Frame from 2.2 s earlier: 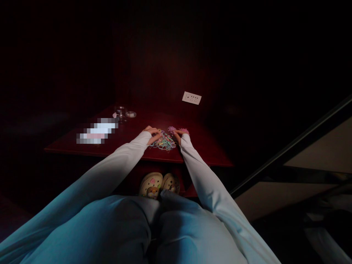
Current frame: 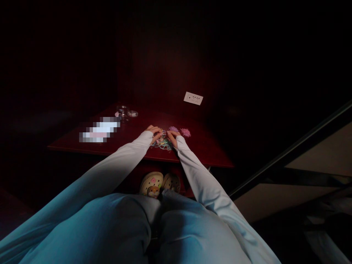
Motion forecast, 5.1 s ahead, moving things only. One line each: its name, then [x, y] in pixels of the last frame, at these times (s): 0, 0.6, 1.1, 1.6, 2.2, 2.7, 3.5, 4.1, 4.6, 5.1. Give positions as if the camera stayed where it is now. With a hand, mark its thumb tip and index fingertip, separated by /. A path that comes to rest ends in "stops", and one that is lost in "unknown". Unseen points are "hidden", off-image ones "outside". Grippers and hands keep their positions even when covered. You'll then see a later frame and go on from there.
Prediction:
right hand: [165, 131]/[163, 133] [165, 133]/[165, 135] [164, 133]/[166, 135] [164, 133]/[165, 136] [164, 133]/[165, 136] [164, 133]/[165, 136] [171, 131]/[171, 134] [172, 130]/[172, 134] [181, 130]/[181, 132] [179, 130]/[180, 132]

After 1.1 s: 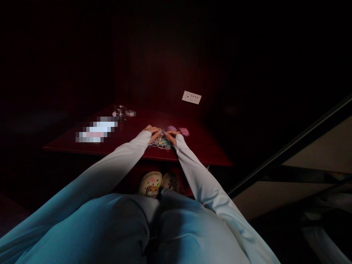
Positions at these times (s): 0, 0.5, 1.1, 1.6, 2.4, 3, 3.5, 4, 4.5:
right hand: [163, 132]/[164, 135] [163, 132]/[164, 136] [162, 132]/[163, 136] [163, 133]/[164, 136] [170, 130]/[170, 134] [170, 130]/[171, 134] [180, 129]/[179, 132] [178, 129]/[179, 131] [177, 133]/[174, 141]

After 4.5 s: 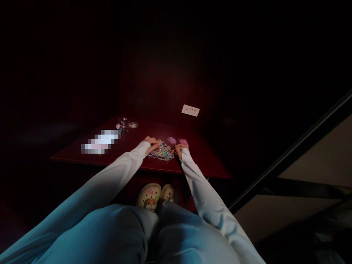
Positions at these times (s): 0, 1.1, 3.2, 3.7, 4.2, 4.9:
left hand: [159, 143]/[157, 149] [147, 143]/[148, 143] [149, 143]/[147, 144] [153, 139]/[151, 140] [159, 146]/[159, 147] [162, 148]/[159, 146]

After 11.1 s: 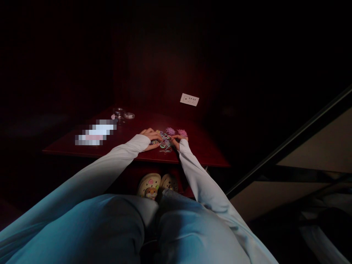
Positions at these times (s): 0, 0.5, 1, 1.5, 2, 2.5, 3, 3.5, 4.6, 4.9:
left hand: [159, 143]/[162, 141] [160, 145]/[164, 143] [159, 144]/[162, 141] [158, 141]/[161, 140] [158, 142]/[161, 141] [162, 139]/[162, 139] [161, 138]/[162, 139] [160, 136]/[162, 138] [158, 134]/[160, 134] [157, 133]/[159, 133]
right hand: [170, 138]/[170, 139] [168, 140]/[167, 140] [164, 146]/[164, 144] [163, 141]/[166, 143] [162, 145]/[164, 144] [161, 139]/[163, 141] [165, 135]/[164, 139] [165, 135]/[166, 139] [187, 131]/[188, 135] [190, 131]/[188, 134]

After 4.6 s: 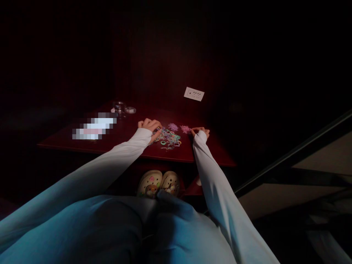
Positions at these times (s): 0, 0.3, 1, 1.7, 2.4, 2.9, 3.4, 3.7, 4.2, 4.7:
left hand: [160, 130]/[162, 130] [159, 129]/[161, 129] [157, 135]/[160, 135] [160, 137]/[161, 138] [163, 140]/[161, 137] [161, 139]/[161, 137] [162, 140]/[162, 138] [162, 139]/[161, 139] [163, 138]/[162, 138] [163, 135]/[162, 135]
right hand: [191, 128]/[191, 132] [193, 128]/[192, 130] [166, 136]/[166, 135] [164, 137]/[167, 139] [171, 134]/[171, 135] [172, 134]/[170, 134] [172, 136]/[167, 139] [171, 136]/[167, 139] [170, 136]/[166, 134] [165, 137]/[165, 136]

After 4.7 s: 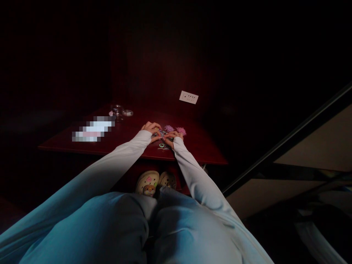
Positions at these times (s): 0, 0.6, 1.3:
left hand: [160, 137]/[160, 137] [160, 134]/[161, 133] [155, 128]/[155, 127]
right hand: [162, 138]/[162, 138] [173, 124]/[174, 127] [178, 131]/[176, 132]

